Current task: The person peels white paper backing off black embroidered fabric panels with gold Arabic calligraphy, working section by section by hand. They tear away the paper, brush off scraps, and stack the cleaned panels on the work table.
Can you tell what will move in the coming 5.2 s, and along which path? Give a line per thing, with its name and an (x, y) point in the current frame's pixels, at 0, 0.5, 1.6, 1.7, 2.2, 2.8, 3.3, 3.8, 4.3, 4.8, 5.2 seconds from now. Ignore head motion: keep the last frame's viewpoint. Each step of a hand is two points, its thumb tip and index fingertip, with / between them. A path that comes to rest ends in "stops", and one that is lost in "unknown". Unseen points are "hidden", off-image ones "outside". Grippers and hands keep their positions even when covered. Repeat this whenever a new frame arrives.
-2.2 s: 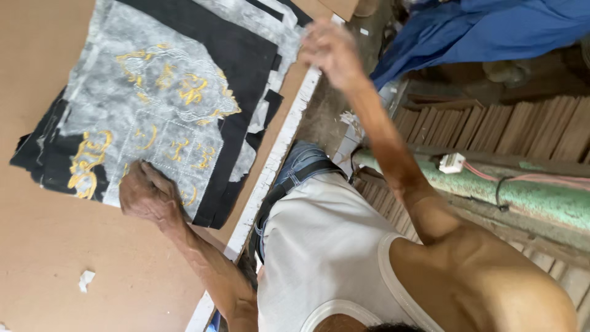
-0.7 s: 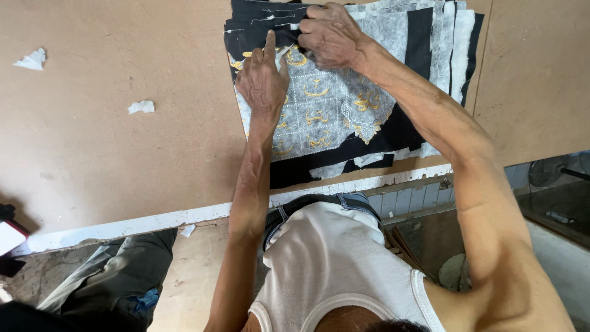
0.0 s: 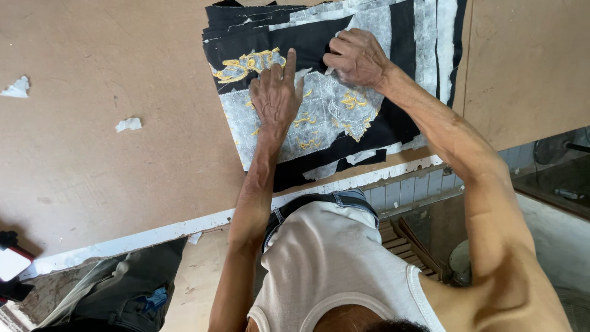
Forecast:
torn white backing paper: (332, 70) (361, 45) (372, 34) (365, 33) (353, 50) (372, 114) (381, 123) (366, 123) (389, 164) (382, 141) (362, 157)
left hand: (302, 83)/(292, 54) (326, 65)/(316, 37) (322, 59)/(315, 29) (326, 56)/(320, 28) (334, 50)/(357, 37) (335, 42)/(347, 15) (338, 47)/(353, 25) (355, 72)/(365, 40) (377, 83)/(379, 57) (384, 139)/(389, 122) (366, 170)/(366, 137)
right hand: (335, 54)/(339, 62) (368, 42)/(355, 29) (382, 32)/(386, 39) (374, 35)/(382, 20) (355, 45)/(360, 32) (377, 125)/(380, 127) (388, 113)/(386, 99) (363, 91)/(368, 95) (400, 141)/(401, 144) (398, 134)/(368, 121) (374, 137)/(360, 129)

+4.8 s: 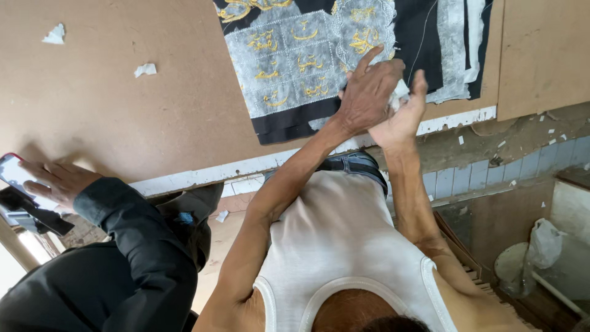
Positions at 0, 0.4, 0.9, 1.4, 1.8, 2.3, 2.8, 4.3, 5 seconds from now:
black panel with embroidered calligraphy grid: (327, 37) (327, 37) (327, 37) (305, 42) (309, 38) (169, 103) (200, 82) stops
torn white backing paper: (399, 92) (380, 117) (423, 153) (399, 194) hidden hidden hidden hidden hidden
left hand: (403, 93)/(407, 71) (384, 131)/(385, 95) (365, 122)/(371, 90) (414, 93)/(418, 80) (323, 48)/(332, 40) (58, 138)/(44, 148) (146, 88)/(93, 105) (300, 99)/(296, 64) (300, 92)/(293, 56)
right hand: (415, 80)/(383, 68) (393, 93)/(379, 87) (439, 131)/(436, 143) (404, 179)/(396, 189) (416, 156)/(414, 158) (367, 82)/(369, 73) (301, 112)/(303, 89) (301, 91)/(308, 92) (361, 57)/(355, 60)

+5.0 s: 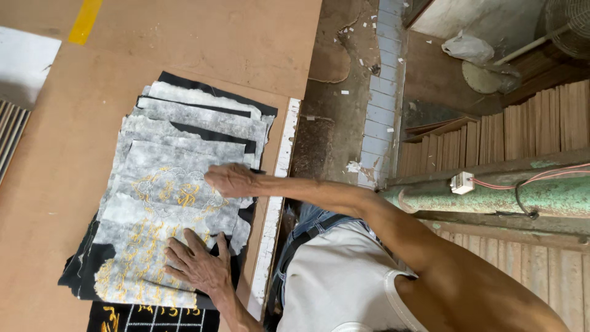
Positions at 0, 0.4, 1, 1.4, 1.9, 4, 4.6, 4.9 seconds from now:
left hand: (222, 235)/(189, 231) (225, 238)/(198, 215) (227, 219)/(202, 204) (225, 217)/(210, 199) (222, 221)/(211, 200) (217, 226)/(209, 217) (217, 229)/(210, 218) (213, 223)/(206, 218)
right hand: (216, 176)/(217, 182) (226, 222)/(209, 203) (218, 186)/(216, 190) (218, 180)/(214, 185) (216, 181)/(214, 187) outside outside (253, 148)/(246, 138)

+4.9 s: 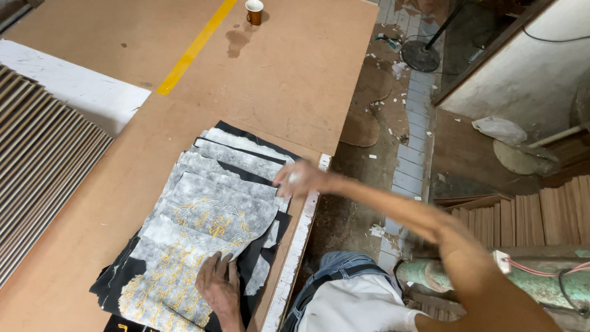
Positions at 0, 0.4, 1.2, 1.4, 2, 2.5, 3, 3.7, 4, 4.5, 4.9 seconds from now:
crumpled wad of white backing paper: hidden hidden (232, 242) (249, 201) (270, 194) (275, 212) (272, 206) (310, 166) (351, 172) (419, 135) (287, 192)
left hand: (232, 261)/(228, 255) (236, 274)/(209, 263) (239, 277)/(206, 267) (238, 278)/(204, 268) (265, 235)/(237, 217) (270, 218)/(245, 208) (263, 221)/(239, 210) (264, 222)/(239, 207) (256, 224)/(238, 209) (253, 224)/(240, 216) (248, 227)/(244, 225)
right hand: (284, 193)/(278, 183) (243, 264)/(241, 253) (226, 247)/(236, 238) (242, 199)/(250, 199) (269, 190)/(264, 184) (267, 215)/(271, 208) (278, 208)/(273, 200) (312, 168)/(306, 166) (348, 174)/(339, 164) (418, 112)/(415, 123) (279, 207)/(273, 193)

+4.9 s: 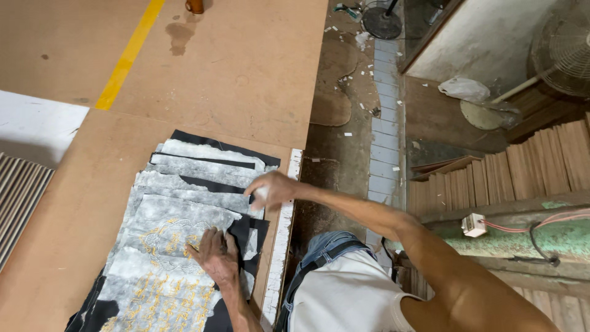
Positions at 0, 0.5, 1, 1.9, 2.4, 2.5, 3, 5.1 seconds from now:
crumpled wad of white backing paper: (261, 194) (233, 235) (245, 229) (238, 203) (266, 154) (269, 153) (267, 184) hidden
left hand: (227, 233)/(222, 231) (230, 243)/(207, 232) (261, 248)/(205, 245) (270, 225)/(227, 210) (274, 227)/(226, 208) (273, 226)/(226, 208) (250, 213)/(230, 202) (233, 214)/(226, 210)
right hand: (255, 210)/(247, 195) (233, 228)/(224, 229) (236, 236)/(230, 231) (237, 214)/(228, 197) (265, 159)/(258, 157) (266, 159)/(260, 159) (259, 194)/(257, 192) unknown

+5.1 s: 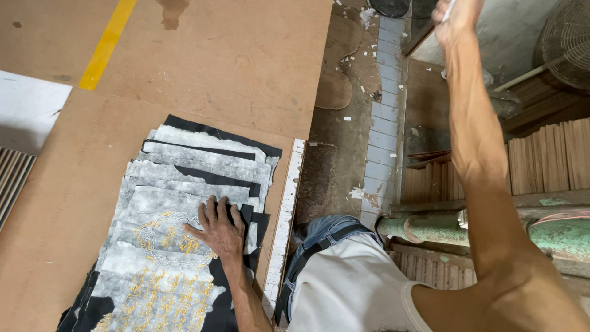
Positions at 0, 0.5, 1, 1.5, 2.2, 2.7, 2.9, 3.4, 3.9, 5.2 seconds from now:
crumpled wad of white backing paper: hidden (350, 150) (287, 158) (165, 233) (154, 260) (176, 239) (186, 185) (166, 242) (200, 137) (193, 166)
left hand: (232, 205)/(225, 201) (231, 205)/(223, 199) (213, 219)/(201, 214) (171, 279)/(129, 297) (193, 255)/(135, 282) (192, 252)/(131, 282) (192, 253)/(130, 283) (197, 236)/(135, 261) (199, 233)/(142, 254) (185, 205)/(140, 204)

